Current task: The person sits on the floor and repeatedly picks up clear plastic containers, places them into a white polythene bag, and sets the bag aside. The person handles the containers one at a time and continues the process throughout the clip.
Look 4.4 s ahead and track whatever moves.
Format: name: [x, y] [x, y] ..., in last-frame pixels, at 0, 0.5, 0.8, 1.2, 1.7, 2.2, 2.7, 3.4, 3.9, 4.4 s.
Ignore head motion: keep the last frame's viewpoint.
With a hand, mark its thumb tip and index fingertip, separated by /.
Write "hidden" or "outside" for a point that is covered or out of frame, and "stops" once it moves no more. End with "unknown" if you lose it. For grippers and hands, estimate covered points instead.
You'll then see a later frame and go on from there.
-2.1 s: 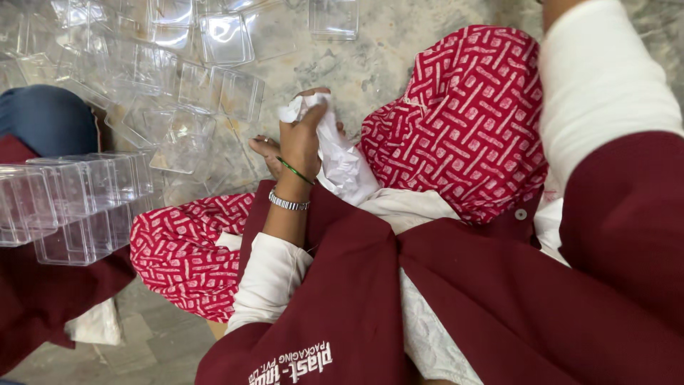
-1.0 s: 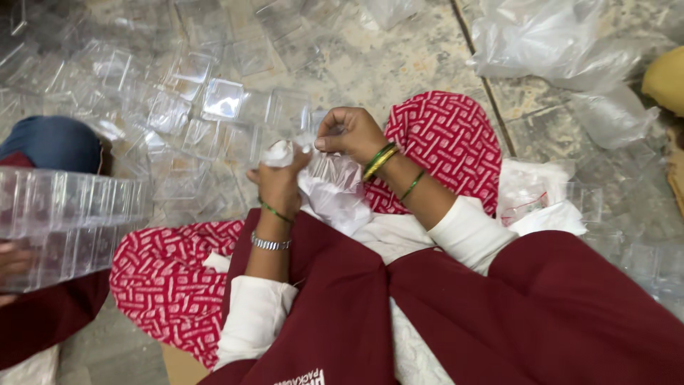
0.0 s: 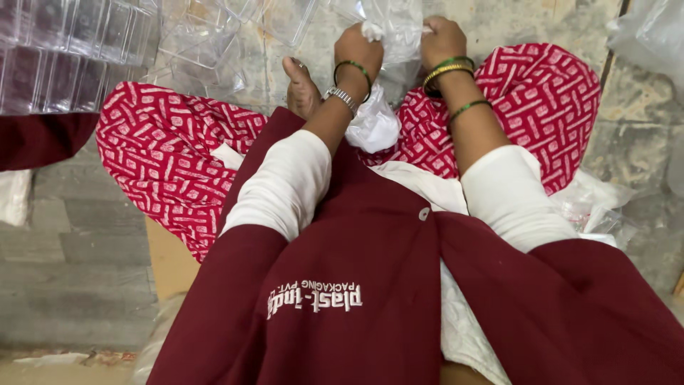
bunch of white polythene bags: [372, 115] [367, 111] [373, 118] [371, 91] [357, 85] [373, 88] [372, 100] [370, 109] [373, 112] [379, 115]
small clear plastic container: hidden hidden hidden hidden [355, 1] [365, 4] [379, 10] [386, 14] [380, 24] [381, 27]
translucent polythene bag: [398, 30] outside [430, 65] outside hidden hidden hidden hidden hidden hidden
left hand: [372, 29]/[367, 28] [374, 3]/[377, 5] [400, 16]/[396, 26] [360, 17]/[355, 13] [344, 31]/[332, 7] [357, 23]/[351, 31] [364, 6]/outside [368, 17]/outside [366, 21]/[381, 0] [361, 29]/[376, 9]
right hand: [427, 24]/[423, 8] [452, 11]/outside [456, 37]/[423, 36] outside [367, 17]/outside [392, 24]/outside [399, 37]/outside [404, 50]/outside [383, 70]/outside [383, 64]/outside

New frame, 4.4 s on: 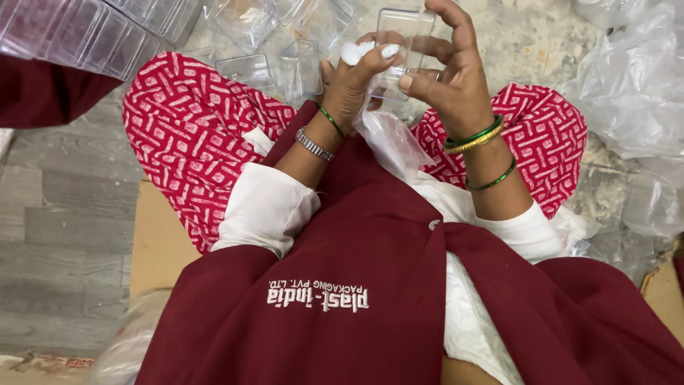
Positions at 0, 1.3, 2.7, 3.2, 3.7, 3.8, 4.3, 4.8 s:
bunch of white polythene bags: [387, 130] [382, 126] [218, 165] [184, 194] [361, 153] [369, 156] [391, 140] [394, 127]
stack of clear plastic containers: [98, 34] [98, 34] [158, 34] [89, 65] [458, 45] [456, 31] outside [466, 6]
small clear plastic container: [402, 53] [365, 52] hidden hidden hidden hidden hidden hidden
left hand: [384, 53]/[395, 39] [354, 32]/[367, 41] [151, 90]/[168, 96] [66, 85]/[100, 75] [366, 50]/[362, 68] [373, 57]/[372, 72] [377, 58]/[382, 84] [391, 34]/[395, 64]
right hand: [401, 85]/[432, 11] [420, 33]/outside [231, 33]/outside unknown

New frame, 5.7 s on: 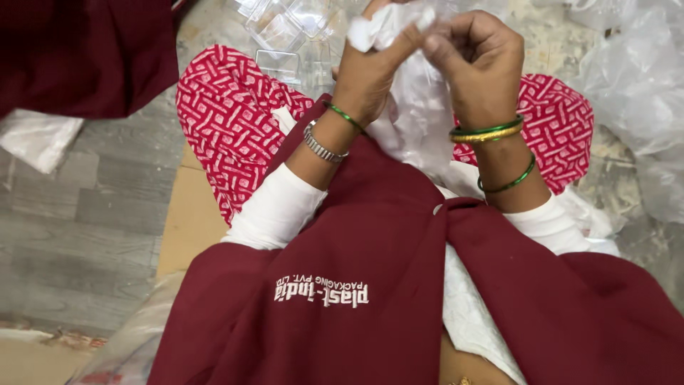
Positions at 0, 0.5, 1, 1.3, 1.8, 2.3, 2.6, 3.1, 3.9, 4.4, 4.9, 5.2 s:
bunch of white polythene bags: [404, 91] [406, 113] [390, 94] [418, 70] [424, 113] [447, 101] [415, 105] [419, 142] [414, 95] [415, 115] [428, 103] [398, 103]
stack of clear plastic containers: [462, 11] outside stops
translucent polythene bag: [425, 86] [443, 101] [445, 13] [525, 44] [515, 107] [657, 89] hidden hidden hidden hidden hidden hidden
translucent polythene bag: hidden hidden hidden hidden hidden hidden [446, 70] [436, 99] [452, 80] [479, 97] hidden hidden
left hand: [423, 27]/[420, 10] [429, 38]/[428, 36] outside [435, 18]/[436, 25] [455, 43]/[447, 36] [473, 45]/[470, 25] [440, 36]/[429, 24] [406, 38]/[420, 49] [419, 32]/[425, 38] [436, 54]/[431, 44] [445, 56]/[440, 44] [420, 37]/[413, 25]
right hand: [428, 38]/[433, 35] [467, 46]/[457, 61] outside [531, 20]/outside [497, 90]/[491, 76] unknown

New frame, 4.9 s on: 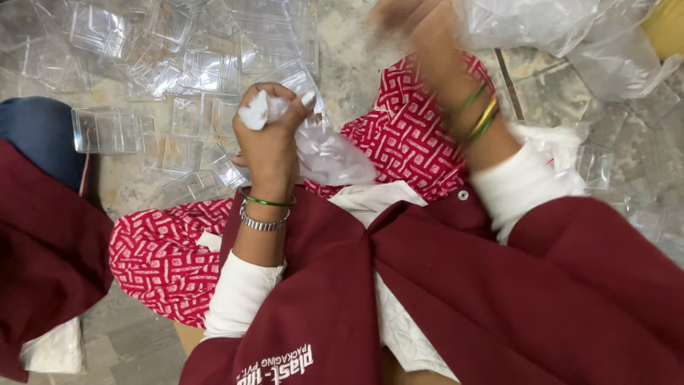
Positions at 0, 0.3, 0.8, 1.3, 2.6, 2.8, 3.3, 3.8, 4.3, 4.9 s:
bunch of white polythene bags: [321, 148] [291, 169] [312, 183] [310, 163] [326, 148] [334, 148] [310, 177] [304, 177] [313, 184] [316, 166]
translucent polythene bag: hidden [303, 130] [334, 163] [339, 123] [502, 35] [542, 13] hidden hidden hidden hidden
translucent polythene bag: hidden hidden hidden hidden hidden hidden hidden [321, 154] [328, 145] [321, 116]
left hand: [307, 100]/[296, 93] [270, 105]/[257, 99] [278, 124]/[286, 123] [282, 101]/[280, 106] [311, 104]/[308, 89] [322, 101]/[310, 96] [292, 131]/[283, 125] [282, 123]/[284, 115] [289, 125]/[287, 132] [294, 110]/[281, 90]
right hand: [335, 76]/[335, 51] [327, 103]/[320, 94] [326, 99]/[333, 121] [351, 56]/[349, 50] unknown

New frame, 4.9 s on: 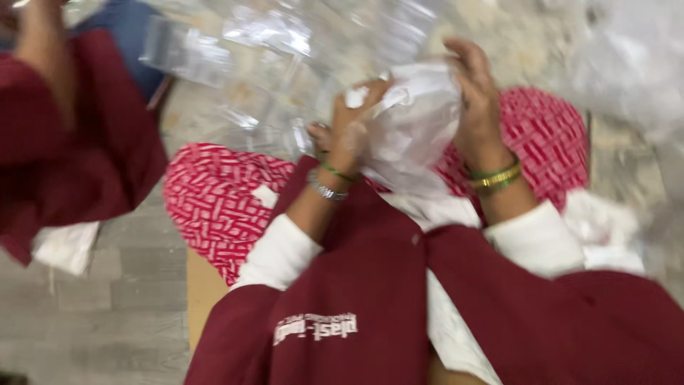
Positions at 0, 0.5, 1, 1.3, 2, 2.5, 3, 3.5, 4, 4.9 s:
bunch of white polythene bags: [390, 160] [382, 177] [396, 148] [405, 157] [402, 168] [404, 161] [403, 169] [387, 175] [397, 137] [387, 180]
translucent polythene bag: [415, 118] [429, 176] [614, 56] hidden hidden hidden hidden hidden hidden hidden
translucent polythene bag: hidden hidden hidden hidden [428, 152] [407, 116] [414, 119] [412, 194] [586, 61] hidden
left hand: [393, 104]/[388, 81] [397, 104]/[394, 99] [401, 117]/[407, 94] [416, 87]/[411, 87] [397, 95]/[407, 106] [380, 84]/[375, 91] [382, 83]/[385, 94] [395, 94]/[389, 93] [395, 92]/[385, 75] [379, 123]/[384, 121]
right hand: [455, 74]/[437, 58] [449, 154]/[455, 146] [664, 24]/[670, 16] [427, 111]/[429, 103] [448, 90]/[443, 100] [421, 91]/[414, 82] [432, 85]/[432, 59] [427, 137]/[414, 124] [598, 30]/[599, 14] [428, 99]/[426, 115]

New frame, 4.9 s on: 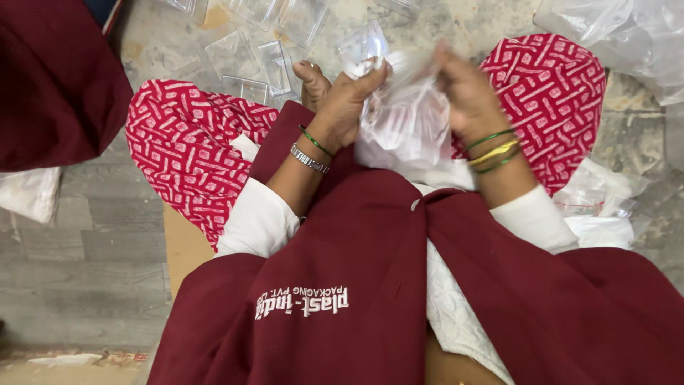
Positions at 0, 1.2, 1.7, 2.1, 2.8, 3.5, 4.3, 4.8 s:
bunch of white polythene bags: [383, 134] [369, 121] [383, 131] [379, 85] [396, 95] outside [426, 66] [415, 93]
translucent polythene bag: [411, 112] [403, 46] [418, 117] hidden hidden hidden hidden hidden
translucent polythene bag: hidden hidden hidden hidden [420, 65] outside outside outside
left hand: [379, 67]/[385, 66] [375, 29]/[376, 41] [397, 29]/[384, 47] [390, 36]/[393, 22] [396, 28]/[388, 11] outside outside outside
right hand: [437, 41]/[433, 61] [436, 35]/[410, 17] [460, 69]/[446, 69] unknown

